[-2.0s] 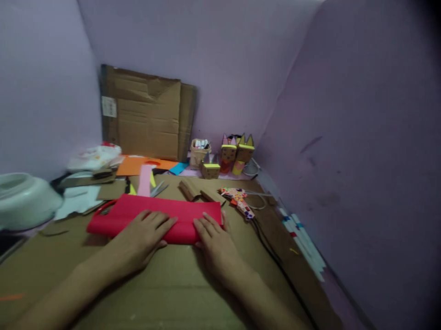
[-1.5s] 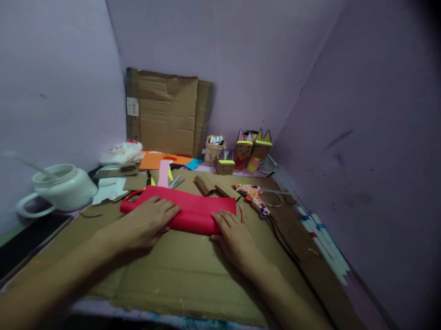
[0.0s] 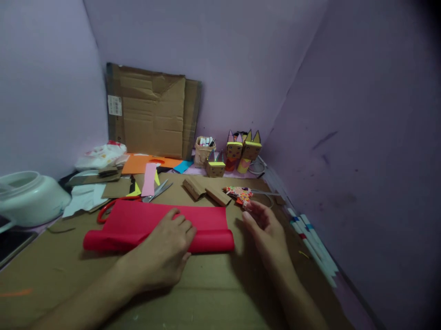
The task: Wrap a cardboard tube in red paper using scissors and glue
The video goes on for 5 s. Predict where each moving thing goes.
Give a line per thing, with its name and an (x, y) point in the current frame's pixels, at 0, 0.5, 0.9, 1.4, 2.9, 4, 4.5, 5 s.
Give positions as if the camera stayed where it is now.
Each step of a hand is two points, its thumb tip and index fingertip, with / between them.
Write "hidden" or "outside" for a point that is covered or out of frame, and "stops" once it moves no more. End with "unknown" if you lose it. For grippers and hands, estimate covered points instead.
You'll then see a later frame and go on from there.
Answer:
red paper rolled around a cardboard tube: (162, 227) (177, 214) (200, 195) (184, 216) (217, 183) (280, 251) (230, 210) (204, 187)
left hand: (190, 249)/(194, 242) (182, 242)/(202, 228) (197, 255)/(196, 239) (190, 228)/(188, 224) unknown
right hand: (241, 212)/(244, 204) (236, 224)/(211, 224) (213, 240)/(221, 210) (220, 241)/(205, 220) (214, 201)/(214, 192) (256, 226)/(238, 235) (261, 204)/(249, 196) (284, 187)/(287, 170)

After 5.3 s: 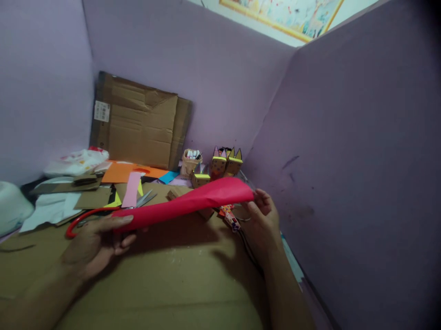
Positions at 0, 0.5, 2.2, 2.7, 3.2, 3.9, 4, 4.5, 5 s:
red paper rolled around a cardboard tube: (187, 203) (184, 206) hidden (244, 250) (196, 199) (168, 198) (174, 200) (201, 198) (206, 200)
left hand: (136, 220)/(135, 214) (130, 224)/(130, 211) (159, 251)/(172, 241) (170, 279)/(185, 245) (166, 240)/(167, 219) (152, 225)/(167, 227) (156, 229)/(171, 236) (161, 255)/(168, 239) (183, 252)/(177, 247)
right hand: (248, 202)/(254, 193) (247, 204)/(246, 199) unknown

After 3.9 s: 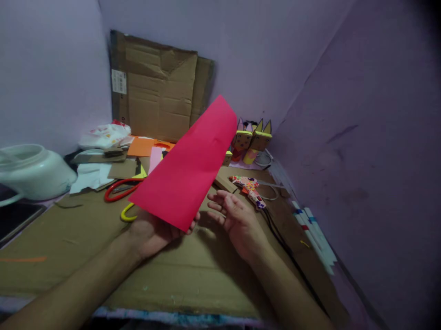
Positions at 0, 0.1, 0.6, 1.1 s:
red paper rolled around a cardboard tube: (192, 170) (198, 172) (228, 171) (233, 173)
left hand: (178, 195)/(192, 199) (182, 199)/(196, 207) (188, 223)/(194, 209) (209, 222)/(202, 217)
right hand: (226, 196)/(217, 195) (216, 203)/(208, 194) (225, 197)/(221, 187) (229, 197)/(227, 182)

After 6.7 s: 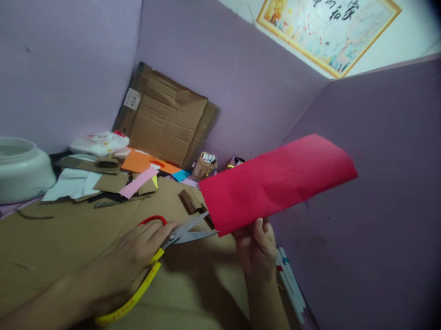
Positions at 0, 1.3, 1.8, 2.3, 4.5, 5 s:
red paper rolled around a cardboard tube: (276, 183) (188, 224) (151, 190) (177, 209) (121, 175) (120, 177)
scissors with red and yellow handles: (160, 246) (132, 237) stops
floral hot glue gun: hidden (243, 223) (243, 223) (243, 223) (243, 223) (234, 227)
right hand: (258, 215)/(261, 200) (202, 227)/(193, 216) (193, 251)/(202, 213) (213, 229)/(201, 239) (260, 230)/(258, 237) unknown

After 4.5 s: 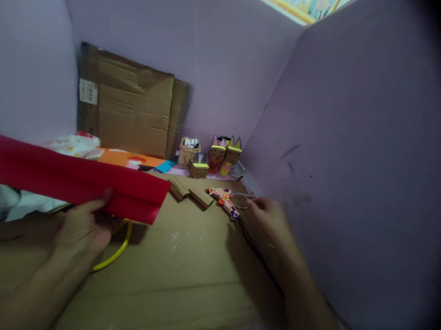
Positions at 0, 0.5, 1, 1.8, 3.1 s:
red paper rolled around a cardboard tube: (79, 181) (79, 183) (78, 185) (51, 196) (32, 199)
floral hot glue gun: (224, 199) (213, 205) (196, 214) (191, 225) (192, 222)

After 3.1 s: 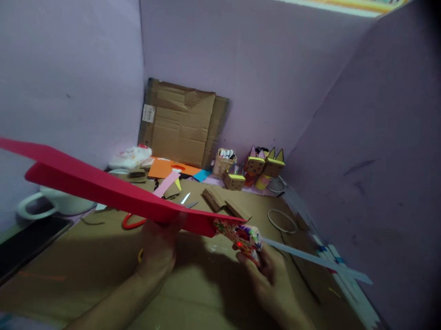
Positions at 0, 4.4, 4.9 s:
red paper rolled around a cardboard tube: (121, 194) (208, 233) (204, 225)
floral hot glue gun: (240, 237) (251, 219) (251, 219)
left hand: (185, 212)/(173, 211) (205, 220)/(218, 220) unknown
right hand: (239, 251)/(237, 258) (220, 212)/(208, 205) (212, 220)/(199, 215)

